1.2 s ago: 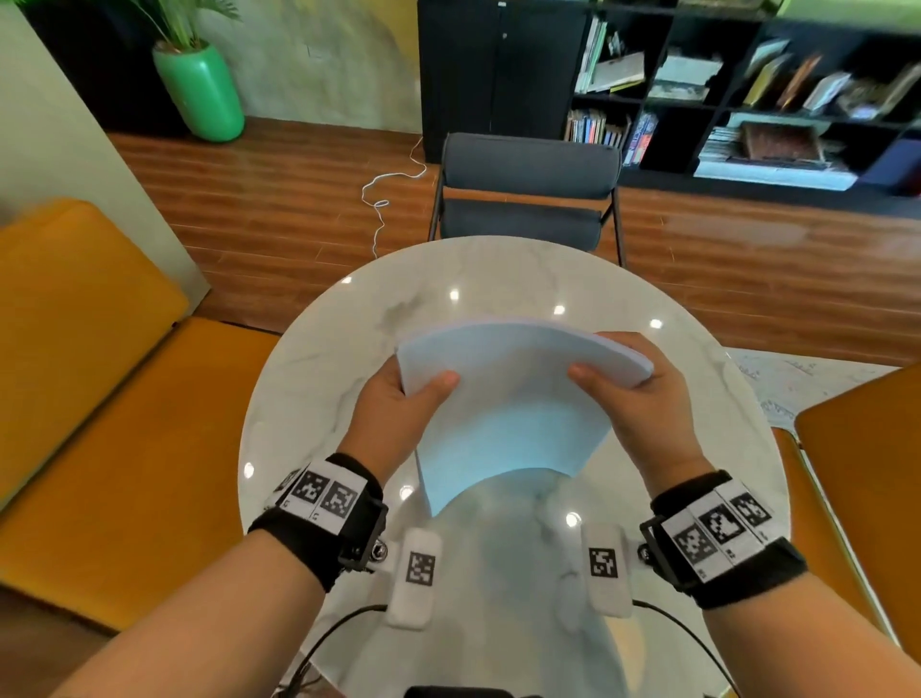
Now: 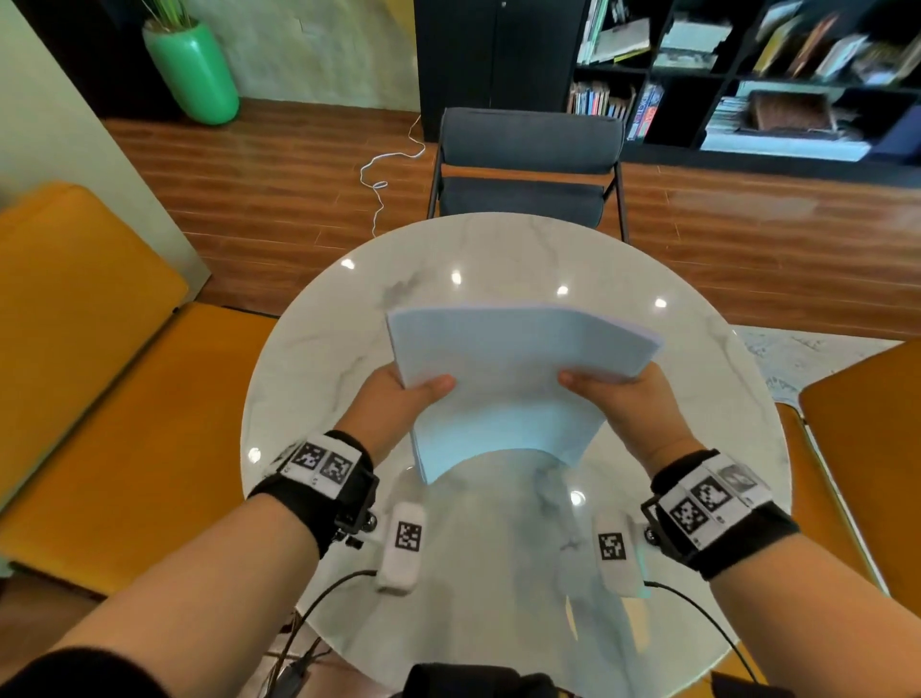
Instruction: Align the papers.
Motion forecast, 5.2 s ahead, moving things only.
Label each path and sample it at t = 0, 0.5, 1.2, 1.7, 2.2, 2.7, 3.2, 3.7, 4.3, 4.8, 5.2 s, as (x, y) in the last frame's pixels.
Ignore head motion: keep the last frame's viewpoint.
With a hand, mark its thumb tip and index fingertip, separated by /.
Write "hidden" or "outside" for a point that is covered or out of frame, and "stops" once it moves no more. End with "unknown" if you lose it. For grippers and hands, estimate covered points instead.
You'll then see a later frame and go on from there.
stack of white paper: (511, 381) (511, 384) (521, 408) (521, 422) (514, 358) (509, 408) (521, 426) (523, 403) (516, 416) (518, 410) (523, 412)
left hand: (451, 372)/(451, 362) (449, 392)/(449, 385) (451, 378)/(440, 373) (415, 405)/(430, 379) (412, 375)/(409, 353) (427, 438)/(429, 426) (407, 401)/(406, 412) (420, 352)/(389, 262) (444, 410)/(453, 392) (457, 423)/(456, 414) (458, 447)/(457, 437)
right hand: (561, 375)/(574, 355) (558, 401)/(567, 385) (594, 365)/(591, 356) (625, 401)/(609, 366) (582, 397)/(587, 389) (575, 429)/(581, 424) (621, 386)/(618, 370) (575, 391)/(582, 379) (567, 422)/(560, 393) (553, 444)/(559, 419) (557, 455)/(562, 431)

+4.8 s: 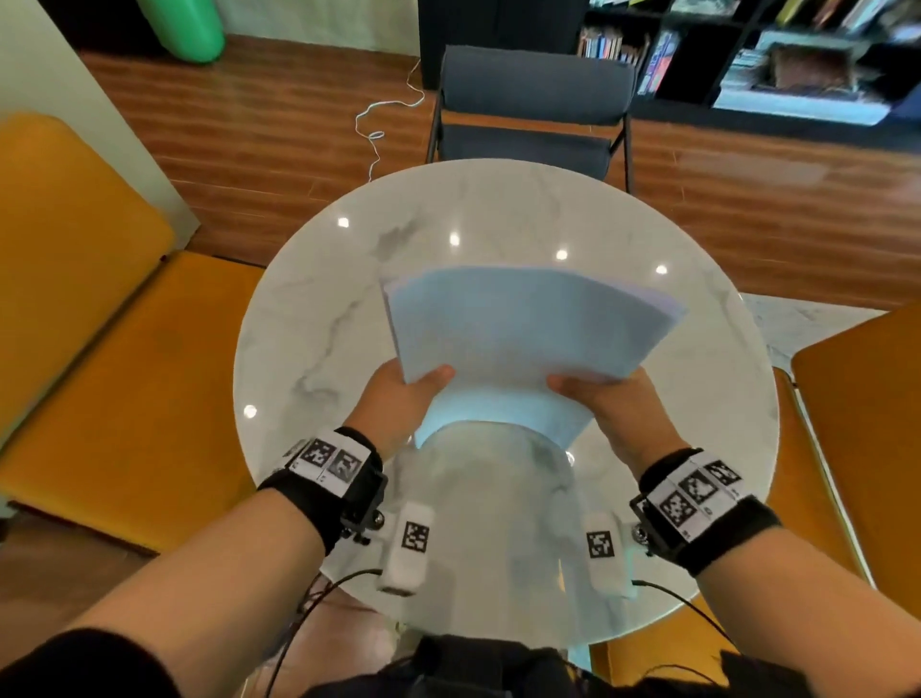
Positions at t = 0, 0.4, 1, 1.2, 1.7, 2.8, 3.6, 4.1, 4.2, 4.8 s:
stack of white paper: (515, 350) (520, 354) (527, 331) (515, 358) (520, 346) (513, 385) (494, 360) (486, 364) (484, 374) (483, 389)
left hand: (453, 361)/(452, 353) (453, 387)/(452, 379) (399, 310)/(423, 311) (393, 322)/(416, 333) (367, 330)/(402, 294) (424, 390)/(426, 370) (407, 280)/(385, 219) (403, 355)/(380, 314) (415, 371)/(382, 329) (436, 402)/(397, 342)
right hand: (549, 385)/(556, 360) (552, 397)/(558, 373) (588, 335)/(567, 255) (579, 303)/(576, 297) (641, 325)/(617, 287) (575, 399)/(582, 357) (584, 337)/(573, 335) (563, 378)/(554, 380) (557, 384)/(548, 381) (537, 403)/(560, 368)

